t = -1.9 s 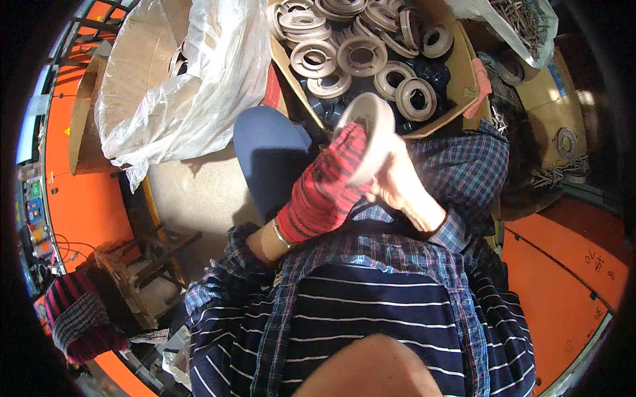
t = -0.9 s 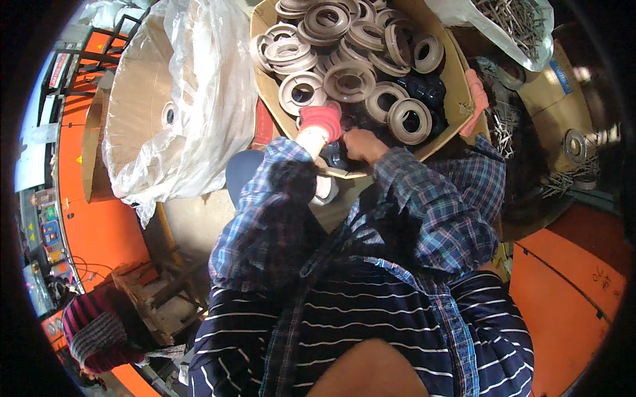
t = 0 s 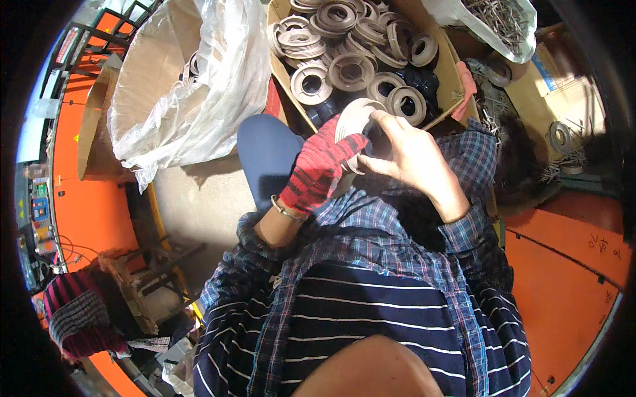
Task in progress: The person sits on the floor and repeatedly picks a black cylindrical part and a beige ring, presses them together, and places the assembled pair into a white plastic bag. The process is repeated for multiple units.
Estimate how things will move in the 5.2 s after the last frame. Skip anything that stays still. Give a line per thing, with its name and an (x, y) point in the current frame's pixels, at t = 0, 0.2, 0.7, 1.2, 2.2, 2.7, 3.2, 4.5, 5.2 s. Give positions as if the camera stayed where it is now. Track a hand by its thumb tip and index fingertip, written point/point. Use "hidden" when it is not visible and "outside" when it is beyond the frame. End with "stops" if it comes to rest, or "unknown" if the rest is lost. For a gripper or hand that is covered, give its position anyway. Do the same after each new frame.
beige plastic ring: (358, 131) (361, 124) (366, 129) (363, 131) (361, 146) (360, 131) (361, 133) (176, 86) hidden
beige plastic ring: (311, 84) (311, 84) (311, 84) (311, 84) (311, 84) (311, 84) (311, 84) (316, 92) (376, 145)
black cylindrical part: hidden hidden hidden hidden hidden hidden hidden (401, 102) (392, 148)
left hand: (346, 155)/(363, 132) (369, 156)/(363, 125) (369, 153)/(362, 128) (360, 163)/(369, 144) (355, 157)/(359, 141) (360, 146)/(352, 127) (362, 162)/(351, 137) (323, 75)/(320, 63) (381, 147)/(382, 117)
right hand: (369, 156)/(380, 114) (366, 152)/(383, 118) (372, 152)/(386, 121) (370, 156)/(386, 119) (374, 167)/(382, 129) (371, 149)/(388, 123) (371, 148)/(381, 126) (403, 98)/(404, 94) (395, 135)/(398, 120)

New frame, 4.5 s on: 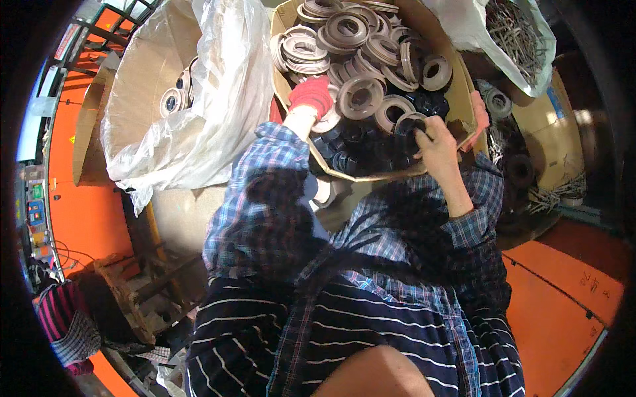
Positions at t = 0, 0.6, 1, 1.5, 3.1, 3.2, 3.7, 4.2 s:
beige plastic ring: (321, 112) (383, 188) (380, 195) (376, 173) (179, 103) hidden hidden hidden
beige plastic ring: hidden hidden hidden hidden (360, 76) (357, 97) (382, 178) (367, 190)
black cylindrical part: (411, 134) (400, 189) (398, 199) (395, 183) hidden hidden hidden hidden
black cylindrical part: hidden hidden hidden hidden (379, 143) (399, 131) (398, 184) (388, 200)
left hand: (329, 95)/(326, 80) (389, 191)/(392, 159) (383, 213)/(389, 176) (381, 204)/(376, 169) (364, 85)/(356, 70) (357, 98)/(360, 78) (372, 189)/(385, 167) (366, 193)/(361, 158)
right hand: (414, 131)/(415, 125) (403, 176)/(409, 160) (388, 211)/(405, 174) (383, 200)/(406, 165) (389, 133)/(389, 129) (409, 124)/(410, 119) (391, 199)/(412, 156) (375, 219)/(392, 170)

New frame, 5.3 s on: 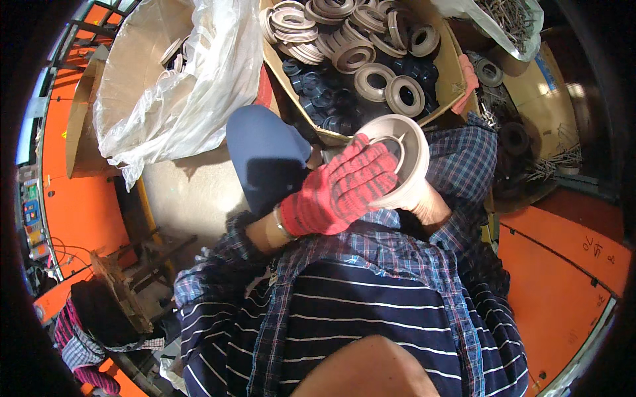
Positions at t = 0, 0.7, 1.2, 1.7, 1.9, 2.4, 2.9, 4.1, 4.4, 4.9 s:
beige plastic ring: (393, 159) (167, 61) hidden hidden hidden hidden hidden hidden hidden hidden
beige plastic ring: (375, 81) (337, 74) (318, 67) (356, 104) (349, 89) (346, 82) (365, 76) (324, 88) (147, 57) hidden
beige plastic ring: (404, 95) (404, 95) (404, 95) (404, 95) (404, 95) (404, 95) (404, 95) (404, 95) (379, 83) (312, 65)
black cylindrical part: hidden hidden hidden (371, 110) (370, 90) (372, 81) (386, 82) (202, 51) (148, 57) hidden
left hand: (373, 194)/(387, 163) (350, 67)/(335, 55) (318, 56)/(307, 50) (339, 115)/(362, 92) (336, 112)/(362, 92) (348, 98)/(365, 73) (353, 117)/(375, 95) (292, 150)/(291, 112) (248, 38)/(235, 26) (320, 54)/(321, 52)
right hand: (393, 140)/(364, 142) (354, 110)/(351, 99) (359, 130)/(358, 120) (367, 127)/(373, 101) (360, 114)/(373, 69) (363, 92)/(378, 53) (371, 94)/(388, 73) (366, 98)/(346, 127) (378, 102)/(382, 87) (390, 80)/(389, 67)

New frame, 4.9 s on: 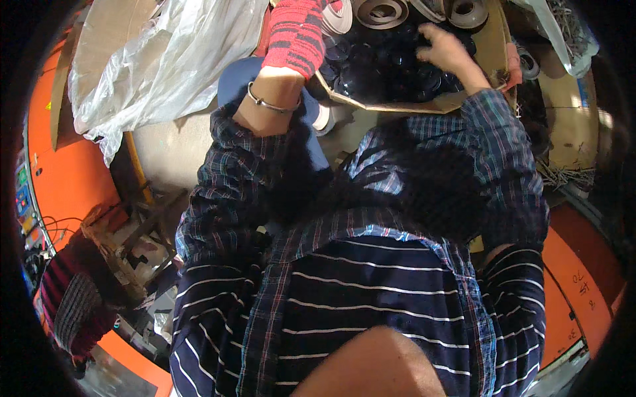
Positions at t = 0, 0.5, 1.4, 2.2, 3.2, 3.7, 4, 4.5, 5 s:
beige plastic ring: (336, 14) (383, 59) (393, 107) (357, 105) (151, 24) hidden hidden hidden hidden
beige plastic ring: (383, 12) (383, 12) (383, 12) (383, 12) (386, 14) (400, 43) (424, 84) (395, 125) (98, 31)
black cylindrical part: hidden (413, 58) (416, 124) hidden hidden hidden hidden hidden hidden
black cylindrical part: hidden hidden hidden hidden (399, 41) (431, 60) hidden hidden hidden
left hand: (348, 2)/(348, 0) (374, 60)/(390, 41) (399, 149)/(405, 108) (331, 169)/(353, 131) (381, 19)/(372, 7) (377, 74)/(422, 62) (428, 138)/(428, 78) (378, 169)/(391, 127) outside
right hand: (423, 45)/(422, 29) (429, 49)/(423, 32) (402, 129)/(422, 99) (383, 85)/(342, 109) (400, 37)/(405, 39) (409, 82)/(437, 27) (440, 77)/(420, 65) (417, 97)/(374, 117) (394, 63)/(398, 50)

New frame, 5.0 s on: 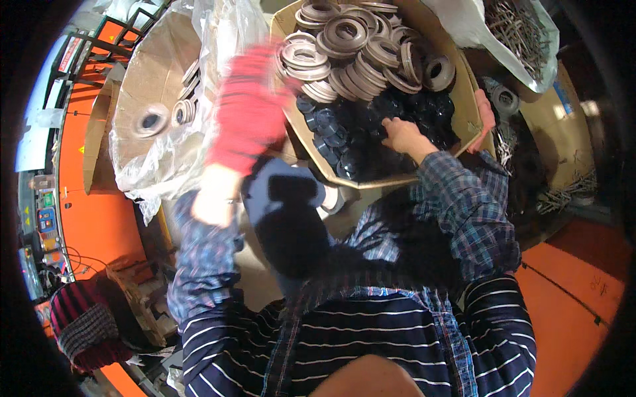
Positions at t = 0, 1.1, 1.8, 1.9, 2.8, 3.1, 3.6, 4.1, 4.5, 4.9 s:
beige plastic ring: hidden (331, 118) (383, 142) (389, 147) (374, 178) (137, 79) (183, 114) hidden hidden hidden
beige plastic ring: hidden (362, 160) (362, 160) (362, 160) (362, 160) (362, 160) (368, 150) (345, 107) (375, 177) (395, 170)
black cylindrical part: hidden hidden (396, 170) (394, 172) (372, 191) (146, 96) hidden hidden hidden hidden
black cylindrical part: hidden hidden hidden hidden hidden hidden hidden (398, 109) (395, 190) (395, 188)
left hand: (282, 84)/(264, 46) (336, 127)/(336, 116) (387, 202)/(378, 166) (397, 207)/(384, 167) (362, 240)/(376, 211) (182, 119)/(150, 105) (368, 174)/(368, 154) (351, 114)/(350, 96) (370, 209)/(383, 182) (393, 219)/(384, 180)
right hand: (386, 140)/(388, 127) (399, 112)/(401, 107) (391, 163)/(393, 153) (409, 150)/(387, 160) (390, 179)/(352, 197) (381, 129)/(388, 138) (396, 150)/(395, 147) (403, 107)/(406, 100) (385, 202)/(401, 158) (415, 168)/(392, 177)

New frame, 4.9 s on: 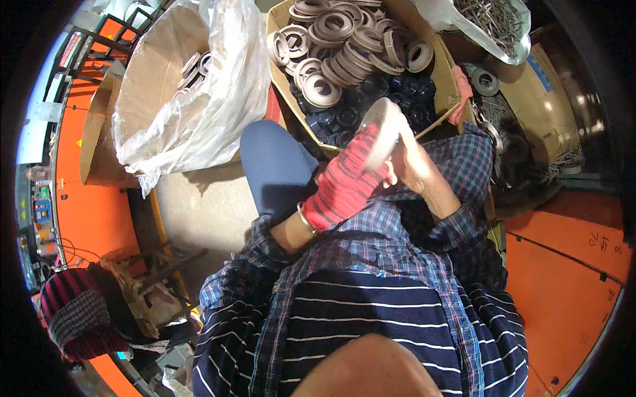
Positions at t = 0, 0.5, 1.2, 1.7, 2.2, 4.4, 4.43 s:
beige plastic ring: (382, 134) (365, 132) (147, 59) (184, 95) hidden hidden hidden
beige plastic ring: (321, 90) (321, 90) (321, 90) (313, 103) (343, 81) (349, 125) (342, 121)
black cylindrical part: hidden hidden hidden hidden (374, 70) (365, 131) (360, 124)
left hand: (381, 167)/(370, 129) (376, 167)/(363, 132) (222, 43)/(188, 22) (333, 107)/(334, 96) (327, 81)/(335, 67) (357, 163)/(355, 136) (348, 160)/(351, 136)
right hand: (397, 122)/(379, 135) (386, 141)/(382, 121) (377, 99)/(391, 99) (382, 109)/(388, 104) (371, 89)/(374, 79) (370, 121)/(369, 121) (358, 130)/(366, 114)

